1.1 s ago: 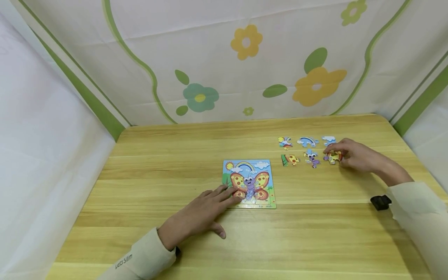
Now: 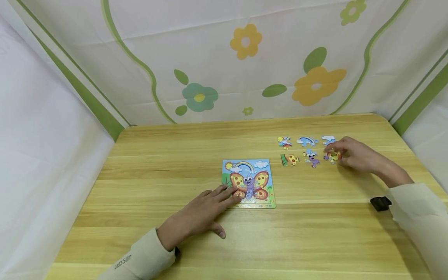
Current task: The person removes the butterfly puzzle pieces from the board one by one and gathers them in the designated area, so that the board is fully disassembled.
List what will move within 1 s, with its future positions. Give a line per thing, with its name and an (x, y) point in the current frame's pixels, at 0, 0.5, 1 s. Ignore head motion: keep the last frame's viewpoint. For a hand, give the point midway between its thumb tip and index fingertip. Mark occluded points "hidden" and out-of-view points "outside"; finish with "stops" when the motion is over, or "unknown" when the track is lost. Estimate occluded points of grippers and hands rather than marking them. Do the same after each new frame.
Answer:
right hand: (334, 156) (314, 155) unknown

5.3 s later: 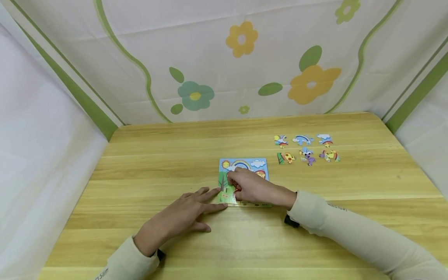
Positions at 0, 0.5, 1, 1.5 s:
green corner puzzle piece: (230, 194) (231, 194) (238, 189) hidden
right hand: (234, 194) (235, 191) (239, 185) unknown

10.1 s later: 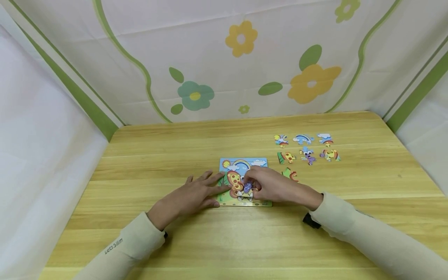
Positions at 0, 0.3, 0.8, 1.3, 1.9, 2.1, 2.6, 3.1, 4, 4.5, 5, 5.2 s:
purple butterfly body puzzle piece: (246, 189) (252, 186) (268, 180) (289, 173) (310, 175) (313, 175) stops
right hand: (250, 189) (256, 187) (273, 179) (294, 173) (315, 173) (318, 173) (319, 173) (320, 174) (321, 175) (320, 175) (317, 173) (307, 172)

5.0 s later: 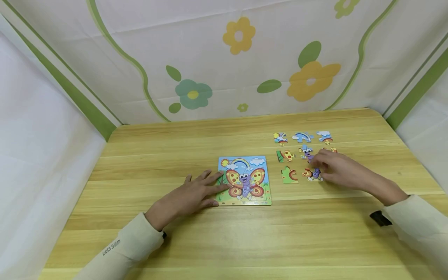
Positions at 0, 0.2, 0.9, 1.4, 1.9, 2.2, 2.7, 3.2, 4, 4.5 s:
red lower wing corner puzzle piece: (259, 192) (259, 192) (259, 192) (259, 192) (259, 191) (259, 191) (259, 191) (262, 187) (281, 180) (313, 171)
right hand: (317, 171) (307, 171) (265, 187) (259, 194) (257, 194) (257, 194) (258, 194) (263, 189) (282, 182) (316, 173)

